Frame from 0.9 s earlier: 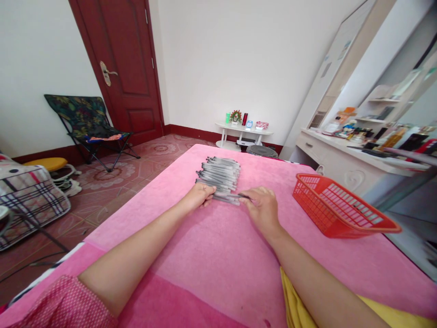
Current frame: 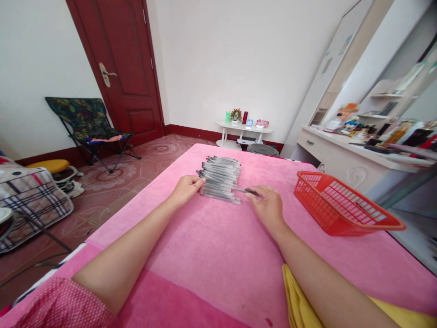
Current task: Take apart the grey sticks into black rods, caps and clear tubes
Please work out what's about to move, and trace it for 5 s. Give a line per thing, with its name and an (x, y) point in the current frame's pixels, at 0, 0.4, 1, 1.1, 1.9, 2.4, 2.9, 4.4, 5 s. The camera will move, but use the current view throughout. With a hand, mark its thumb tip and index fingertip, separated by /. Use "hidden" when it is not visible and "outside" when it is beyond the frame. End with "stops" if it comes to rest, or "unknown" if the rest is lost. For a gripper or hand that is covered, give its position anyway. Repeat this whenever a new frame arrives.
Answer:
grey pen with clear tube: (244, 191) (246, 192) (235, 193) (236, 193) (266, 186) (252, 177) (261, 191) (231, 192) (219, 180)
thin black rod: hidden hidden hidden hidden (221, 182) (245, 182) (264, 194) (275, 199) (275, 199)
left hand: (206, 180)/(200, 192) (200, 197)/(196, 198) (219, 194)/(222, 191) (217, 194)/(221, 192) (208, 188)/(211, 188) unknown
right hand: (247, 193)/(246, 191) (248, 195)/(245, 193) (244, 197)/(241, 194) (244, 196)/(241, 193) (270, 190)/(275, 193) (244, 186)/(244, 195) (265, 199)/(268, 202) (238, 201)/(234, 203) (232, 200)/(231, 211)

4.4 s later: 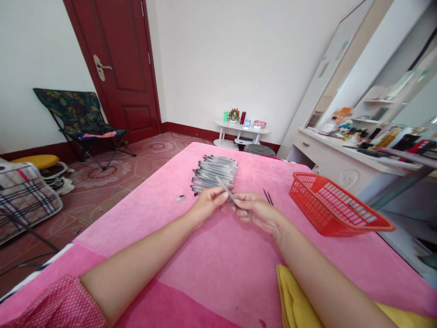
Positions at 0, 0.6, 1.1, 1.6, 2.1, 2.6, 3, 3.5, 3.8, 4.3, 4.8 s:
grey pen with clear tube: (227, 191) (216, 180) (200, 175) (208, 169) (250, 188) (339, 171) (326, 178) hidden hidden hidden hidden
left hand: (230, 194)/(235, 192) (226, 191)/(228, 190) (210, 177)/(211, 180) (211, 175)/(216, 178) (224, 206)/(221, 205) (204, 196)/(205, 199) (209, 198)/(205, 199) (209, 198)/(206, 200) (211, 198)/(208, 200) (218, 199)/(214, 201) (218, 198)/(217, 198)
right hand: (235, 201)/(230, 203) (228, 200)/(227, 211) (235, 210)/(234, 212) (224, 204)/(222, 192) (257, 176)/(253, 179) (339, 168)/(344, 169) (319, 182)/(326, 184) (322, 188)/(319, 185) (306, 179)/(305, 178) (237, 204)/(232, 197) (237, 202)/(236, 197)

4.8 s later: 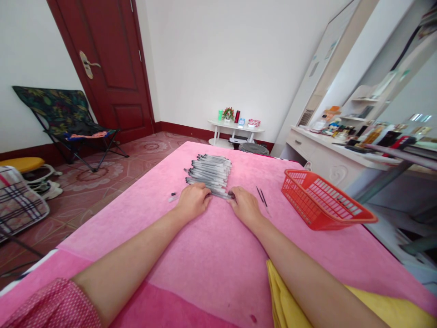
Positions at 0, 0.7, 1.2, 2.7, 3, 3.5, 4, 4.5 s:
grey pen with clear tube: (218, 193) (234, 190) (225, 198) (193, 176) (190, 180) (215, 192) (215, 189) (215, 194)
left hand: (211, 197)/(210, 197) (219, 198)/(214, 190) (216, 198)/(223, 193) (200, 170)/(203, 179) (192, 163)/(195, 163) (214, 178)/(213, 177) (219, 184)/(221, 181) (211, 181)/(210, 178)
right hand: (230, 200)/(229, 196) (249, 185)/(247, 196) (227, 195)/(233, 206) (230, 202)/(228, 202) (216, 210)/(212, 197) (219, 203)/(216, 198) (229, 191)/(227, 195) (225, 195)/(218, 209)

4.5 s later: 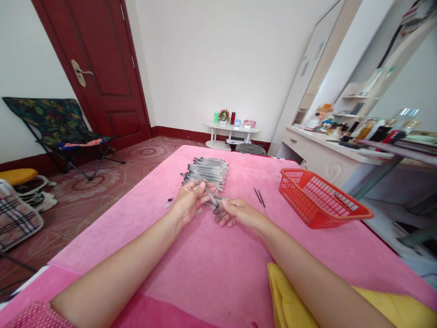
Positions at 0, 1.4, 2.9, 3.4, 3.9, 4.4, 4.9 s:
grey pen with clear tube: (212, 198) (211, 193) (200, 187) (227, 206) (262, 164) (278, 159) (295, 155)
thin black rod: hidden hidden hidden hidden (262, 192) (265, 188) (240, 198)
left hand: (207, 185)/(206, 182) (207, 186)/(205, 185) (200, 181)/(199, 183) (220, 192)/(219, 190) (219, 193)/(218, 196) stops
right hand: (221, 199)/(215, 214) (224, 199)/(225, 208) (220, 210)/(215, 199) (225, 201)/(226, 202) (259, 179)/(260, 180) (269, 172)/(269, 172) (289, 167)/(293, 162)

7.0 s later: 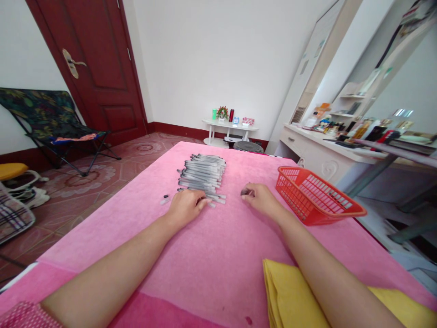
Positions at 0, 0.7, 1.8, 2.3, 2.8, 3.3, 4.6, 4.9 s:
grey pen with clear tube: (213, 197) (222, 188) (192, 180) (169, 167) (216, 182) (237, 208) (220, 200) (223, 203)
left hand: (210, 200)/(205, 203) (217, 199)/(219, 201) (204, 182)/(204, 186) (180, 168)/(182, 169) (218, 196)/(220, 201) (217, 191)/(221, 183) (218, 200)/(215, 207) (220, 198)/(209, 211)
right hand: (245, 197)/(241, 197) (233, 193)/(232, 194) (225, 204)/(223, 204) (216, 219)/(214, 219) (226, 186)/(223, 183) (227, 200)/(225, 207) unknown

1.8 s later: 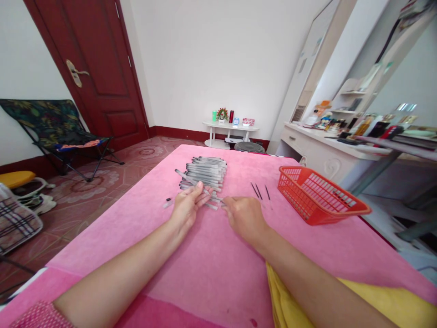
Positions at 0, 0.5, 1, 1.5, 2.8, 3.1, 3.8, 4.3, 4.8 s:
grey pen with clear tube: (193, 183) (171, 170) (217, 184) (239, 210) (222, 202) (225, 205) (225, 202) (243, 181) (235, 195)
thin black rod: hidden hidden hidden hidden hidden hidden hidden (210, 198) (223, 207)
left hand: (205, 184)/(206, 188) (181, 171)/(184, 172) (220, 198)/(222, 203) (219, 193)/(222, 185) (220, 202)/(217, 209) (221, 199)/(212, 213) (223, 197)/(213, 211) (214, 191)/(213, 203) (218, 198)/(226, 204)
right hand: (227, 206)/(225, 205) (219, 221)/(216, 221) (228, 188)/(224, 185) (228, 202)/(227, 209) unknown

